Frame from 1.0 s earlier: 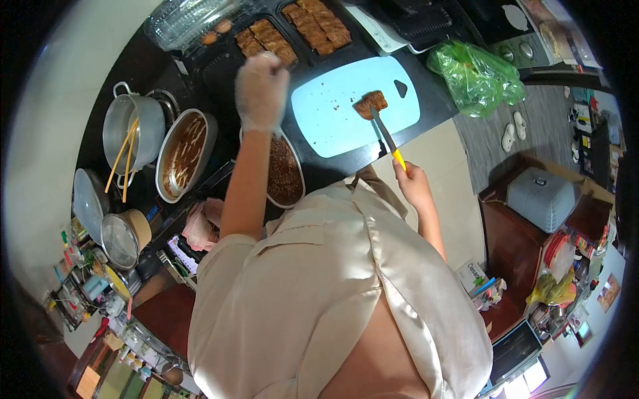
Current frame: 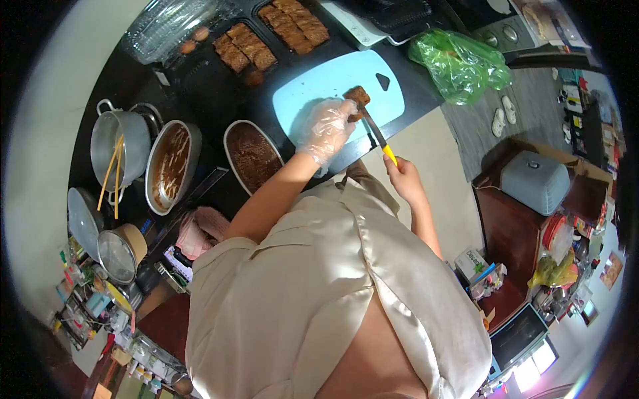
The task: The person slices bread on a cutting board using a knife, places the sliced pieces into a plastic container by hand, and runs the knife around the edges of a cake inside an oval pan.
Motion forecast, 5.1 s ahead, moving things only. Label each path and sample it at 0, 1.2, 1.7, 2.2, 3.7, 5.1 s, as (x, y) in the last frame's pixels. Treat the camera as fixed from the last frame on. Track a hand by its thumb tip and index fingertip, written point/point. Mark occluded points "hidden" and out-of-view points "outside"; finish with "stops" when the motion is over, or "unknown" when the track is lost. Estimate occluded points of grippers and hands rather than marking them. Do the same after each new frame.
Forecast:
yellow-handled knife: (379, 137) (384, 134) (381, 130) (382, 132) (379, 125) (298, 126)
oval pan with cake: (254, 158) (254, 158) (254, 158) (254, 158) (254, 158) (233, 204)
brown bread piece: (353, 116) (263, 60) (263, 60) hidden hidden hidden
brown bread piece: (353, 95) (356, 100) (324, 90) (264, 65) hidden hidden
small brown bread piece: (362, 97) (362, 97) (362, 97) (362, 97) (254, 67) hidden
left hand: (355, 122)/(351, 112) (359, 108)/(356, 94) (323, 93)/(320, 88) (262, 60)/(263, 53) (257, 68)/(255, 61) (258, 166)/(248, 153)
right hand: (384, 157)/(388, 173) (388, 152)/(393, 172) (386, 150)/(390, 169) (387, 152)/(391, 171) (386, 146)/(390, 164) (325, 143)/(314, 126)

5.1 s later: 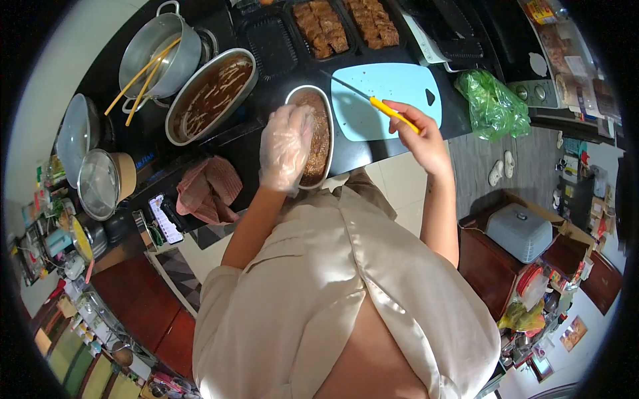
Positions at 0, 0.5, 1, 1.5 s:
yellow-handled knife: (371, 100) (328, 100) (325, 96) (340, 97)
left hand: (312, 125)/(305, 110) (318, 147)/(310, 125) (300, 112)/(299, 93) (302, 111)/(303, 93)
right hand: (393, 122)/(384, 106) (348, 104)/(352, 91) (323, 101)/(324, 94) (328, 101)/(336, 94)

